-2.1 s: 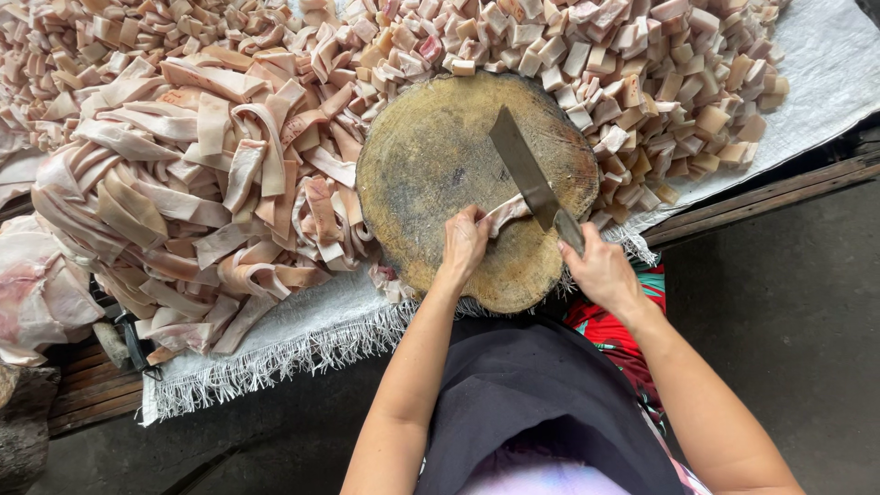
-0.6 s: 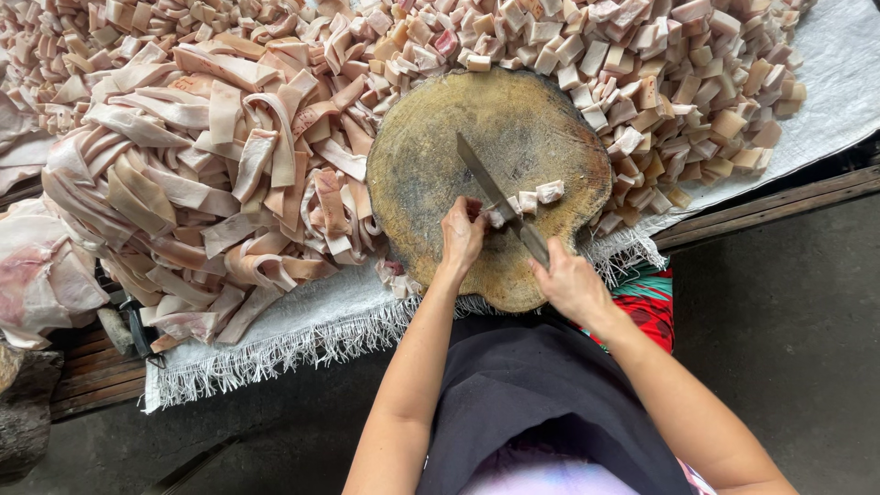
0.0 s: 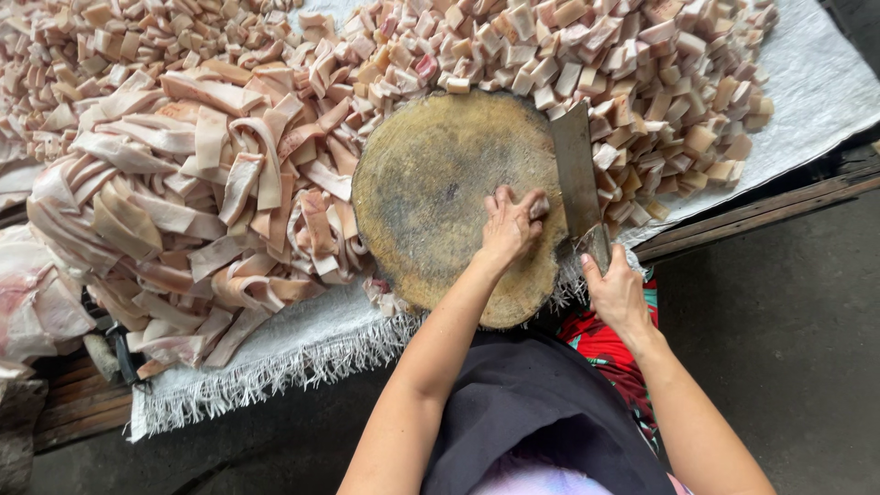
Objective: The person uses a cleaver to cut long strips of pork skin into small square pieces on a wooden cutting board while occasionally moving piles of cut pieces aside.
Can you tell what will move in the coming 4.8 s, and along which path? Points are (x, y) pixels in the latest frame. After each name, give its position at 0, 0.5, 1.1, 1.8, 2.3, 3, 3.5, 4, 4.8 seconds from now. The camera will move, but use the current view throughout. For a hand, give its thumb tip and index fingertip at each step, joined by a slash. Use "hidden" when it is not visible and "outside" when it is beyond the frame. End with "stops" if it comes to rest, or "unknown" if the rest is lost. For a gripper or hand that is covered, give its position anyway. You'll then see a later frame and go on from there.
metal cleaver: (579, 182) (579, 185) (579, 184) (541, 199) (540, 197) (537, 192) (539, 193) (452, 197) (456, 168)
small pale pork skin pieces: (536, 208) (516, 190) hidden hidden hidden hidden hidden hidden hidden
small bunch of pork skin strips: hidden hidden hidden (312, 216) (310, 212) (451, 194) stops
bunch of folded pork skin strips: hidden hidden hidden hidden hidden hidden (338, 219) (326, 216) (403, 165)
left hand: (540, 228)/(541, 196) (516, 192)/(517, 194) (374, 119)/(368, 101) (335, 225)/(292, 201) (319, 227)/(296, 211) (325, 199)/(303, 188) (352, 247)/(345, 194) (334, 226)/(329, 204) (401, 210)/(383, 182)
right hand: (584, 257)/(598, 258) (586, 255)/(603, 253) (587, 256)/(604, 259) (559, 269)/(579, 261) (558, 267)/(578, 262) (552, 261)/(574, 255) (556, 264)/(577, 256) (478, 263)/(496, 252) (480, 234)/(498, 225)

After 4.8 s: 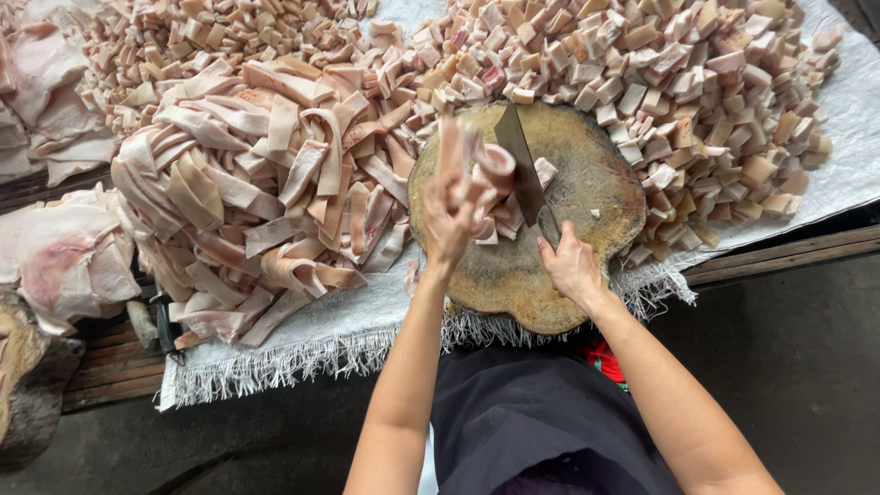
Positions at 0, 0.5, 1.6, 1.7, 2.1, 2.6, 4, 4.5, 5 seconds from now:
metal cleaver: (525, 172) (513, 174) (514, 170) (514, 167) (519, 169) (602, 173) (509, 200) (623, 184) (642, 191)
small bunch of pork skin strips: (512, 198) (512, 198) (512, 198) (512, 198) (512, 198) (512, 198) (496, 216) (524, 195) (524, 195)
bunch of folded pork skin strips: (470, 165) (463, 194) (469, 206) (469, 206) (469, 206) (469, 206) (483, 221) (527, 197) (527, 197)
handful of pale pork skin strips: hidden hidden (359, 206) (358, 206) (315, 180) (480, 174) (466, 188) hidden hidden
long pork skin strip: hidden hidden hidden hidden hidden hidden (479, 132) (597, 90) (573, 196)
left hand: (471, 204)/(456, 176) (476, 253)/(473, 240) (375, 225)/(365, 182) (373, 223)/(362, 186) (335, 195)/(314, 164) (494, 167)/(467, 128) (462, 131)/(466, 123) (531, 60)/(556, 41) (511, 206)/(508, 187)
right hand: (542, 238)/(559, 232) (539, 236)/(555, 232) (537, 234)/(558, 224) (537, 234)/(559, 224) (540, 235)/(563, 220) (617, 251)/(636, 237) (531, 258)/(536, 256) (632, 256)/(652, 241) (647, 274)/(662, 257)

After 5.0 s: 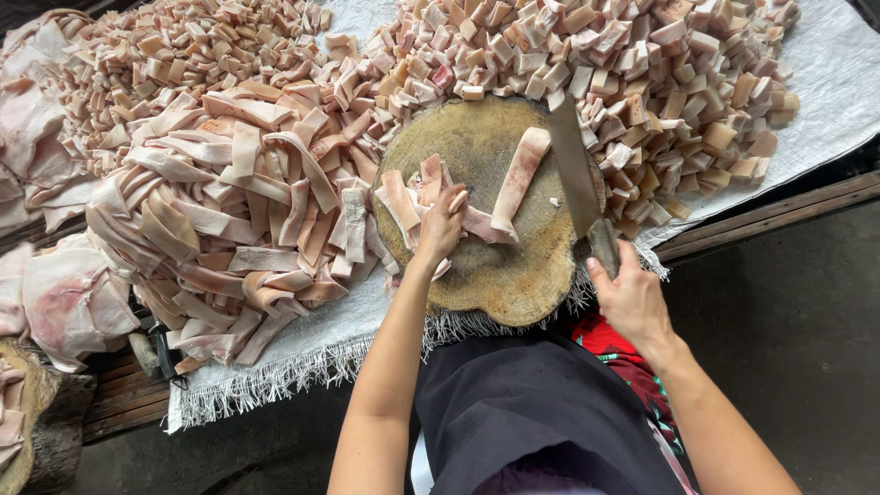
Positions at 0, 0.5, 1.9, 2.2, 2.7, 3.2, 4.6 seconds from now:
metal cleaver: (577, 179) (541, 215) (534, 203) (610, 178) (623, 178) (584, 181) (543, 176)
long pork skin strip: (512, 193) (526, 187) (546, 168) (546, 168) (531, 141) (521, 206) (509, 205)
left hand: (465, 207)/(461, 188) (449, 192)/(458, 186) (416, 154)/(395, 136) (544, 192)/(523, 171) (525, 182)/(538, 143) (486, 223)/(478, 230) (481, 224)/(475, 222)
right hand: (591, 260)/(607, 241) (573, 279)/(588, 266) (564, 276)/(574, 269) (610, 245)/(633, 232) (622, 257)/(643, 247) (601, 252)/(621, 235) (571, 239)/(589, 234)

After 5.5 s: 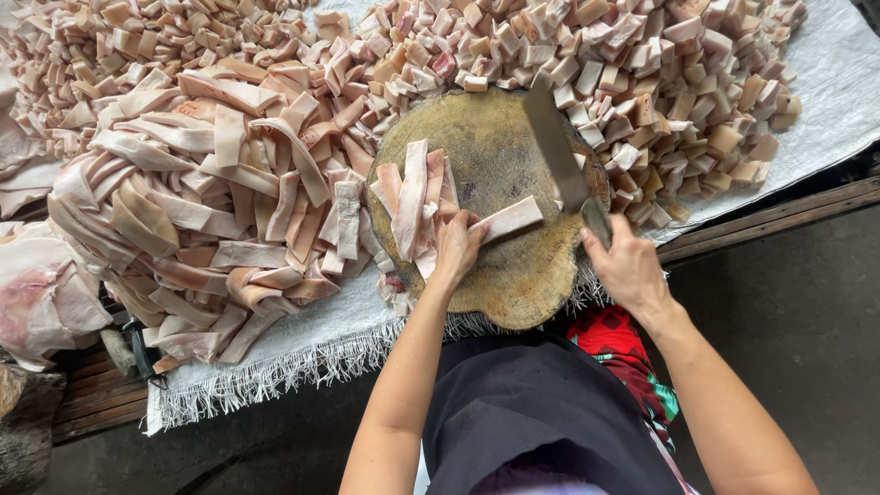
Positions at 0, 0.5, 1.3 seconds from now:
metal cleaver: (561, 154) (535, 182) (533, 189)
right hand: (586, 231)/(597, 233) (563, 252)/(576, 253) (564, 256)/(577, 261)

